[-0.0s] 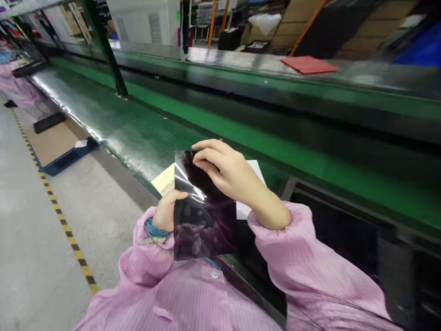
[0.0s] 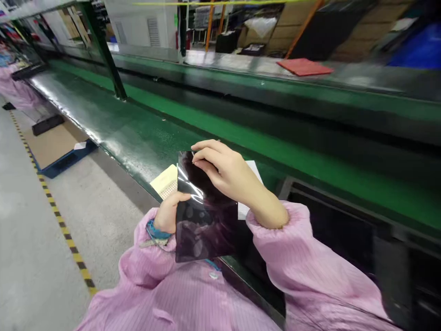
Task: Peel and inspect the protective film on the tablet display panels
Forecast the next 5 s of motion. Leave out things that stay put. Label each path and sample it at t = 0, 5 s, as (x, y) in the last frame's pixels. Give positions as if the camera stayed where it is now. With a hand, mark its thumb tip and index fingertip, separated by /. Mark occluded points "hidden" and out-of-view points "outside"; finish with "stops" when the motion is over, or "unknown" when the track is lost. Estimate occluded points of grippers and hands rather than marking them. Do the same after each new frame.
black tablet display panel with protective film: (207, 207) (360, 214)
left hand: (190, 195)/(191, 195) (302, 223)/(293, 196)
right hand: (199, 162)/(197, 164) outside

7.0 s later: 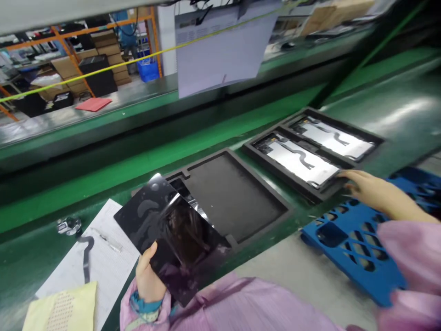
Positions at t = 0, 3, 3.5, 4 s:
black tablet display panel with protective film: (172, 237) (145, 239) (144, 244) (159, 236)
black two-slot foam tray: (314, 152) (219, 183) stops
left hand: (150, 241)/(161, 232) (127, 272)/(140, 248) (131, 281)/(149, 263) (117, 309)/(121, 305)

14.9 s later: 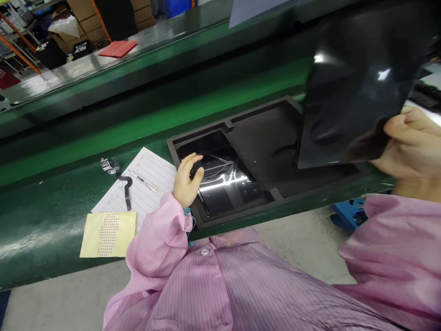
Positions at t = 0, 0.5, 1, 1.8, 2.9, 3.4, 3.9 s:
black tablet display panel with protective film: (222, 175) (222, 175) (222, 175) (192, 114) (152, 107) stops
black tablet display panel with protective film: hidden hidden (278, 146) (238, 90) (197, 91) stops
black two-slot foam tray: (258, 161) (258, 161) (258, 161) (213, 103) (177, 102) stops
black two-slot foam tray: hidden (373, 112) (373, 112) (373, 112) outside (416, 120) (312, 163)
silver-backed tablet display panel with flex cable: hidden (375, 114) (375, 114) (375, 114) (404, 112) (349, 132) (259, 174)
silver-backed tablet display panel with flex cable: hidden (423, 71) (423, 71) hidden outside outside (353, 155)
left hand: (200, 168)/(202, 158) (200, 167)/(201, 161) (195, 171)/(196, 161) (188, 167)/(174, 161) (184, 130)/(179, 126) (217, 160)/(218, 154) (193, 196)/(194, 186)

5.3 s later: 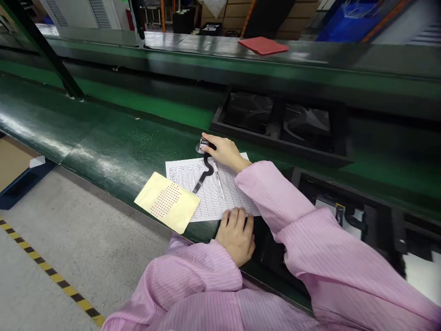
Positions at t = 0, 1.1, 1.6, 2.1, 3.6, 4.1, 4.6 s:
black two-slot foam tray: (386, 239) (406, 262) outside stops
silver-backed tablet display panel with flex cable: (341, 221) (333, 227) (413, 254) (413, 254) (415, 211) (372, 247) (319, 218)
silver-backed tablet display panel with flex cable: (424, 267) outside outside stops
left hand: (255, 235)/(252, 214) (289, 239)/(299, 234) unknown
right hand: (204, 147)/(202, 133) (353, 236)/(367, 235) unknown

